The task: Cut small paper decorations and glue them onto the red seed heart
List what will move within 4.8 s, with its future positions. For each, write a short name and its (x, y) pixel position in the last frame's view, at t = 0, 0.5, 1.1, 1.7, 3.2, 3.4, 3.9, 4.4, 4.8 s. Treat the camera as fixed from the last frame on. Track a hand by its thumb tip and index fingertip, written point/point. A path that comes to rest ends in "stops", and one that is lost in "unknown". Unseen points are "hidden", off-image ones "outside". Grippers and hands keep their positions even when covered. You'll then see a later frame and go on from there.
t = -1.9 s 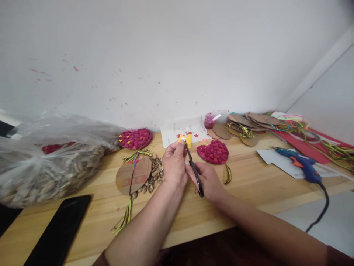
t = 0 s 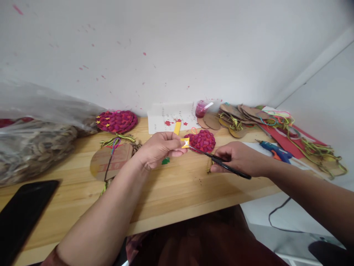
black scissors: (215, 158) (214, 158) (214, 158) (213, 158) (213, 159) (213, 159) (213, 160) (207, 158) (206, 157)
right hand: (210, 170)/(222, 168) (209, 170)/(225, 167) (208, 170)/(222, 169) (210, 170)/(226, 169) (209, 172)/(222, 170) (208, 173)/(221, 170) (208, 173)/(222, 171) (204, 168)/(222, 167) (202, 167)/(219, 167)

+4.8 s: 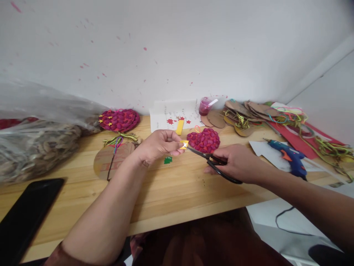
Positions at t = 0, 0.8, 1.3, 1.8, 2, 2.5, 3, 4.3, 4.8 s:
small yellow paper piece with white star template: (184, 145) (182, 148) (181, 138) (182, 133) stops
left hand: (189, 146)/(181, 146) (184, 149)/(179, 147) (182, 138)/(177, 139) (183, 133)/(180, 135) stops
right hand: (206, 167)/(223, 167) (200, 166)/(215, 168) (202, 166)/(218, 168) (199, 162)/(215, 165) (200, 162)/(214, 166) (201, 162)/(214, 166) (200, 163)/(214, 166) (199, 163)/(214, 165) (205, 164)/(217, 166)

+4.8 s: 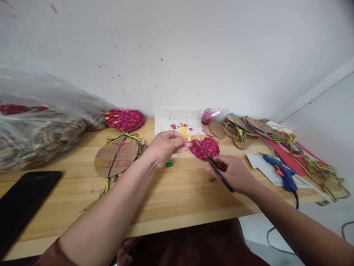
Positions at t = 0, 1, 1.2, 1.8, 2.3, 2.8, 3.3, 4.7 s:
black scissors: (212, 163) (204, 149) (208, 144) (213, 140) (214, 157) (217, 168) (217, 167) (216, 164)
small yellow paper piece with white star template: (188, 139) (194, 161) (195, 157) (195, 143) (192, 143) (193, 147) stops
left hand: (189, 140)/(184, 140) (193, 165)/(193, 162) (197, 154)/(195, 155) (198, 146)/(192, 146) (191, 145)/(188, 144) (193, 148)/(190, 148) stops
right hand: (206, 170)/(217, 174) (199, 163)/(201, 162) (199, 158)/(202, 159) (198, 145)/(199, 150) (207, 165)/(211, 173) (213, 180)/(221, 181) (212, 179)/(220, 178) (211, 175)/(224, 177)

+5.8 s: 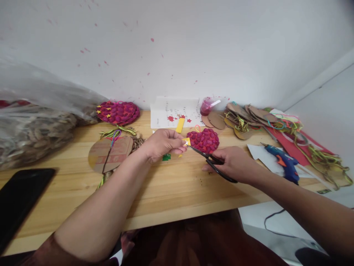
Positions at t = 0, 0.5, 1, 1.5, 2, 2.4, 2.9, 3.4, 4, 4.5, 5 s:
small yellow paper piece with white star template: (187, 141) (188, 144) (187, 133) stops
left hand: (186, 143)/(184, 143) (187, 145)/(185, 145) (188, 135)/(183, 136) (189, 135)/(184, 136) stops

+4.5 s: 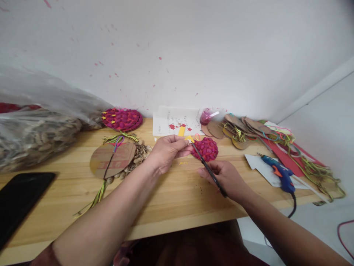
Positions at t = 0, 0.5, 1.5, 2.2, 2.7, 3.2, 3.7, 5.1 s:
black scissors: (206, 165) (206, 165) (219, 153) (210, 148) (215, 145) (212, 148) (218, 175) (217, 171)
small yellow paper piece with white star template: (190, 139) (190, 140) (195, 154) (199, 158) (200, 149) (196, 150) (194, 153) (192, 154)
left hand: (189, 141)/(188, 143) (190, 141)/(188, 143) (195, 155)/(193, 154) (198, 157)/(197, 158) (202, 151)/(197, 150) (196, 150)/(193, 151) (191, 154)/(190, 153) (192, 155)/(189, 154)
right hand: (199, 174)/(211, 178) (199, 173)/(211, 178) (207, 165)/(216, 171) (197, 160)/(203, 161) (200, 149)/(203, 155) (200, 152)/(201, 161) (214, 187)/(224, 189) (211, 181)/(229, 181)

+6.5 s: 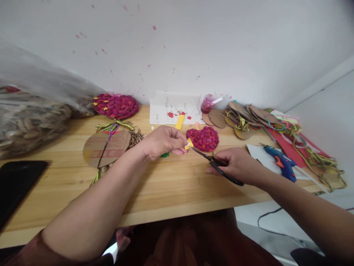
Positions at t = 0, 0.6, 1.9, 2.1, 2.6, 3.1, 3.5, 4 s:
black scissors: (213, 160) (206, 159) (203, 137) (201, 149) (205, 160) stops
small yellow paper piece with white star template: (189, 144) (186, 143) (190, 128) stops
left hand: (190, 145)/(187, 144) (187, 145)/(183, 143) (190, 131)/(184, 133) (189, 129)/(184, 131) (190, 128)/(185, 130) (189, 130)/(184, 132) stops
right hand: (207, 170)/(225, 170) (204, 167)/(219, 169) (187, 144)/(193, 153) (190, 155)/(199, 162) (197, 167)/(202, 170) stops

